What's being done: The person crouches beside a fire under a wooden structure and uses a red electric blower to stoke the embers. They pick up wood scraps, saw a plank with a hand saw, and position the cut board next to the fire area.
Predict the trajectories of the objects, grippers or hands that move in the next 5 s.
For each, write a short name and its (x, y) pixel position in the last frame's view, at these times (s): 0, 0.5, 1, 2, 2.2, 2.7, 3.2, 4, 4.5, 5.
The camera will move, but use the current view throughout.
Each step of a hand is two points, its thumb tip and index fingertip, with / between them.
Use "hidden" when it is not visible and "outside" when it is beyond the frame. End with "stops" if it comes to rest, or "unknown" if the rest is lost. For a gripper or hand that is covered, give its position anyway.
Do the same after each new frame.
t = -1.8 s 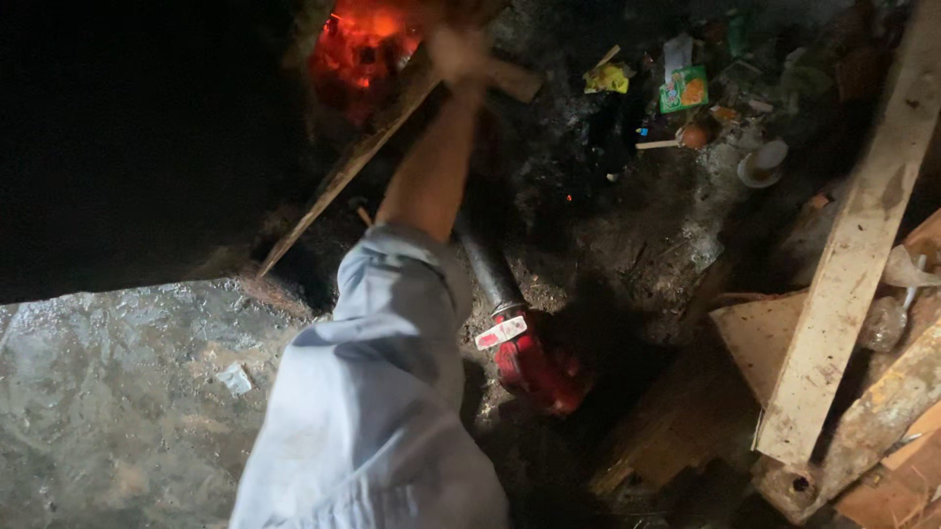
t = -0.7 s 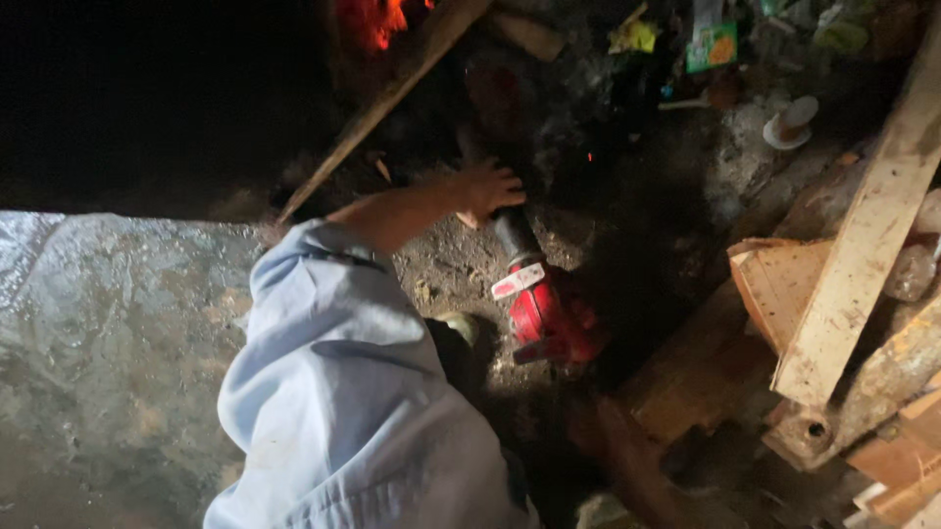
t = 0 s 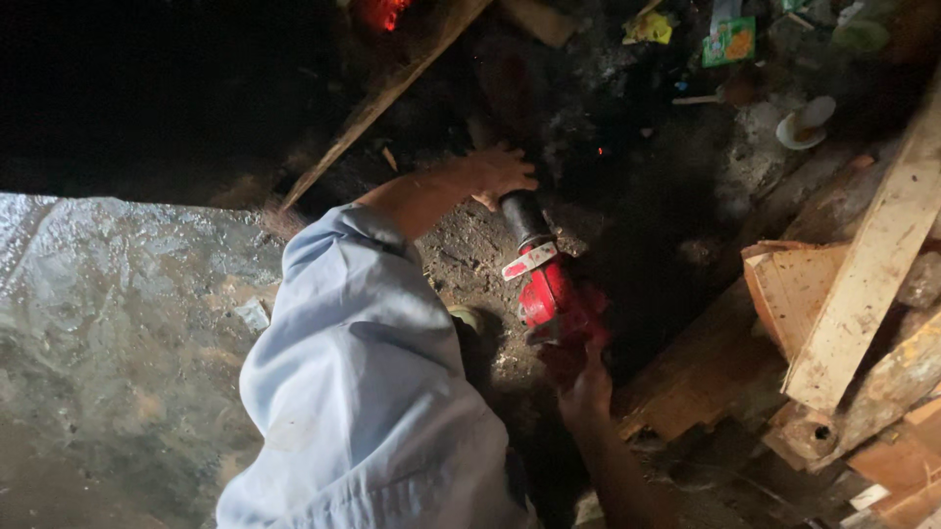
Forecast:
red electric blower with black nozzle: (556, 301) (559, 296) (555, 294) (581, 276) (581, 277) (584, 277) (582, 276) (597, 283) stops
left hand: (491, 215)/(539, 190) (491, 209)/(540, 185) (491, 212)/(540, 185) (502, 203)/(551, 172) (502, 203)/(551, 168) (503, 207)/(551, 162) (506, 193)/(535, 167) (607, 284)/(619, 252) (613, 267)/(631, 242) (713, 180)/(743, 130)
right hand: (595, 341)/(566, 336) (597, 336)/(572, 328) (579, 329)/(539, 319) (599, 309)/(559, 304) (599, 303)/(562, 301) (599, 306)/(559, 303) (592, 331)/(578, 322) (855, 273)/(866, 263) (889, 304)/outside unknown

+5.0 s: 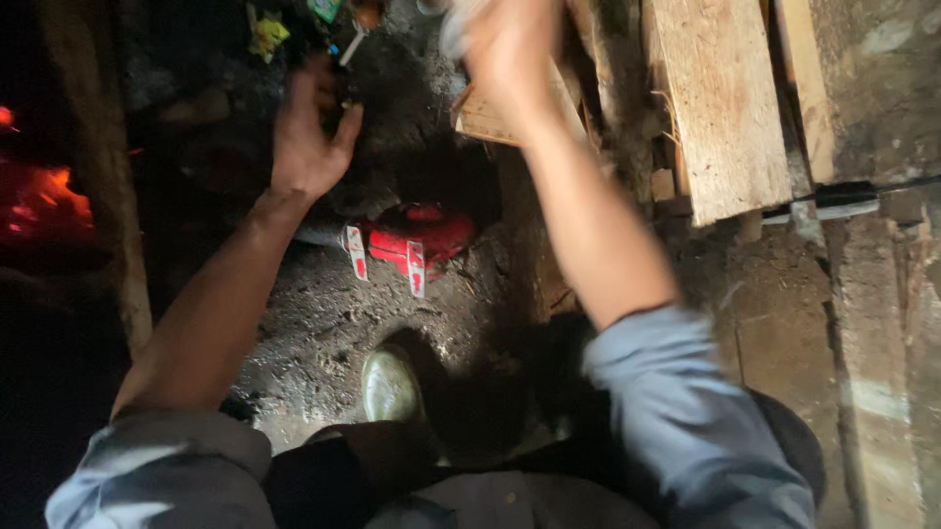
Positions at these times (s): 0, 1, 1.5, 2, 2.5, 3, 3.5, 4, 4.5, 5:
left hand: (365, 112)/(339, 64) (112, 98)/(84, 93) (322, 119)/(310, 77) outside outside outside outside outside outside outside

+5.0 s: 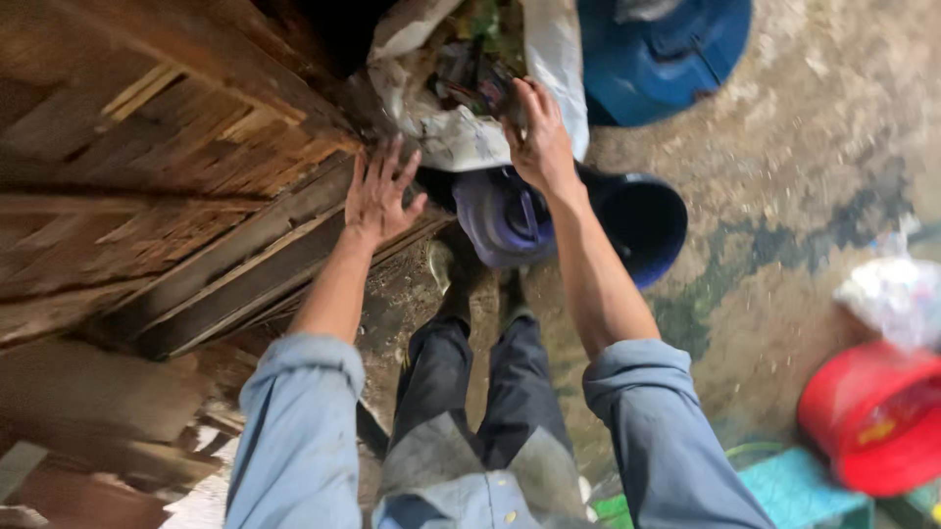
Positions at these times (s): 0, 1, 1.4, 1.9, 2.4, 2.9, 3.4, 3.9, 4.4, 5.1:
large white sack: (478, 81) (491, 72) (499, 84) (492, 75) (490, 64) (481, 56) stops
left hand: (434, 187)/(428, 131) (433, 205)/(430, 162) (435, 195)/(424, 165) (436, 191)/(416, 155) (436, 187)/(415, 158) (435, 186)/(414, 156) (436, 180)/(417, 147) (434, 180)/(412, 151) (435, 178)/(414, 149) (437, 182)/(422, 137)
right hand: (492, 132)/(503, 88) (437, 185)/(432, 184) (491, 103)/(494, 94) (465, 61)/(460, 35) (443, 129)/(436, 58) (448, 134)/(448, 96) (447, 88)/(434, 54) (405, 118)/(403, 102) (410, 99)/(404, 90) (492, 87)/(510, 32)

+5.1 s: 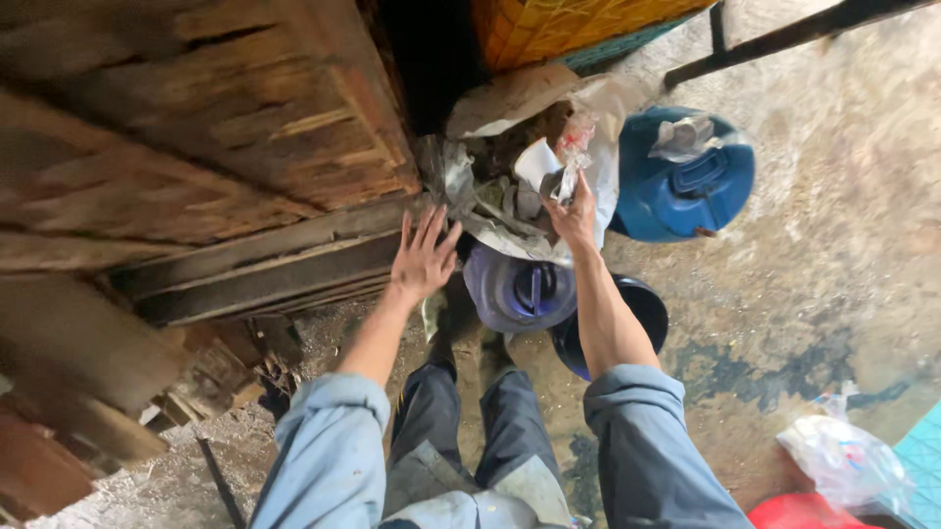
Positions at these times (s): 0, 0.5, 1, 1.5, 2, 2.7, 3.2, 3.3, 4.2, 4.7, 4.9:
bunch of plastic wrappers and white cup: (556, 162) (564, 160) (404, 276) outside outside outside outside outside outside hidden hidden
left hand: (467, 247)/(466, 208) (372, 455)/(342, 446) outside outside outside outside outside outside outside outside outside
right hand: (533, 185)/(559, 149) (558, 203)/(564, 183) (415, 305)/(419, 266) outside outside outside outside outside outside outside outside

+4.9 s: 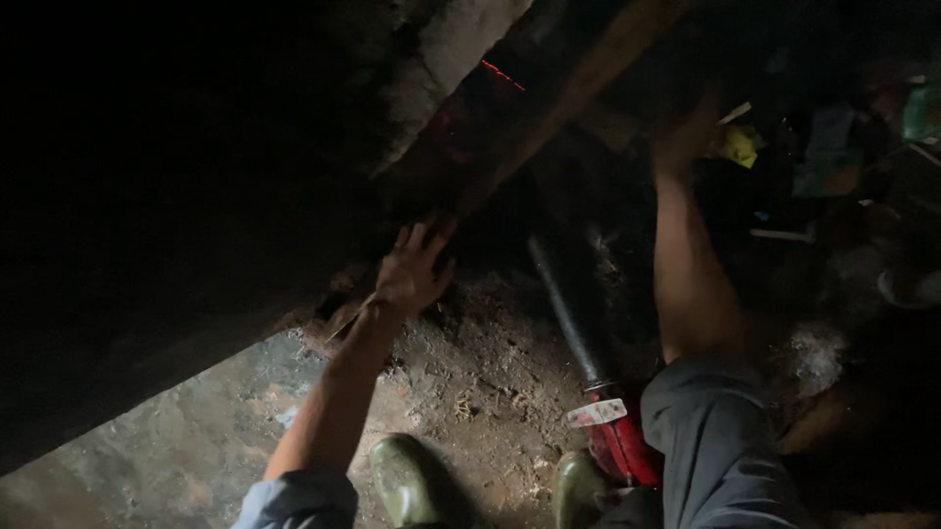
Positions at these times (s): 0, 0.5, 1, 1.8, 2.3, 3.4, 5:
short wood scrap: (607, 126) (596, 118) (610, 110) (633, 98) (639, 96) (633, 100) hidden
left hand: (452, 260)/(449, 223) (451, 246)/(448, 212) (455, 245)/(454, 212) (454, 250)/(452, 214) (455, 249)/(454, 211) (453, 250)/(452, 211) (444, 358)/(460, 346)
right hand: (671, 83)/(687, 59) (608, 131)/(612, 124) (628, 105)/(635, 98) (648, 107)/(657, 95) (654, 107)/(666, 96) (653, 107)/(669, 86) (884, 249)/(904, 225)

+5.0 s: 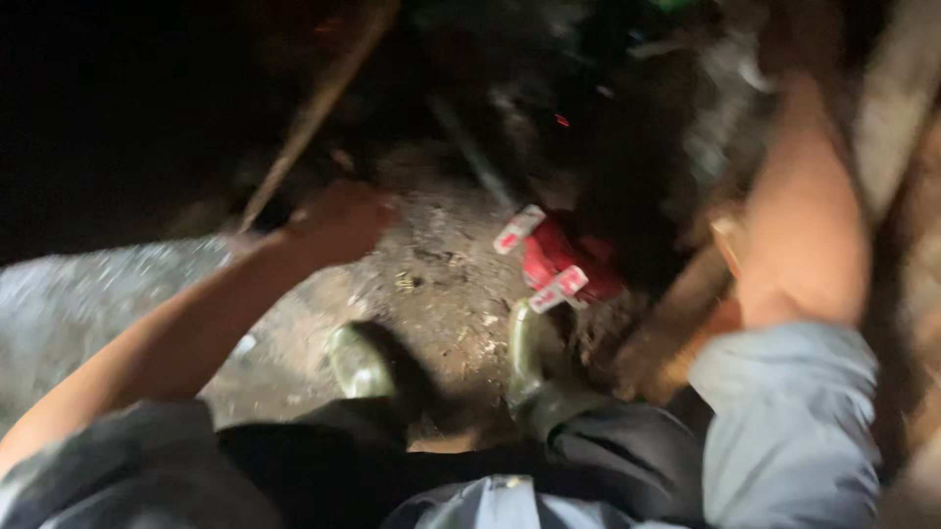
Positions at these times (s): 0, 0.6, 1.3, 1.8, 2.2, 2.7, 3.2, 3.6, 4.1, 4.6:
green and orange packet: outside outside outside outside outside outside outside outside (686, 4) (700, 12)
small pale flat stick: (656, 47) (649, 50) (648, 53) outside hidden hidden hidden hidden hidden hidden
left hand: (372, 234)/(386, 222) (347, 302)/(353, 273) (334, 304)/(338, 278) (335, 304)/(337, 282) (333, 302)/(336, 278) (355, 292)/(358, 271) (335, 320)/(340, 298) (331, 330)/(335, 310) (333, 314)/(336, 295) (326, 323)/(327, 302)
right hand: (737, 28)/(748, 2) (666, 37)/(669, 10) (663, 53)/(666, 48) outside outside outside unknown

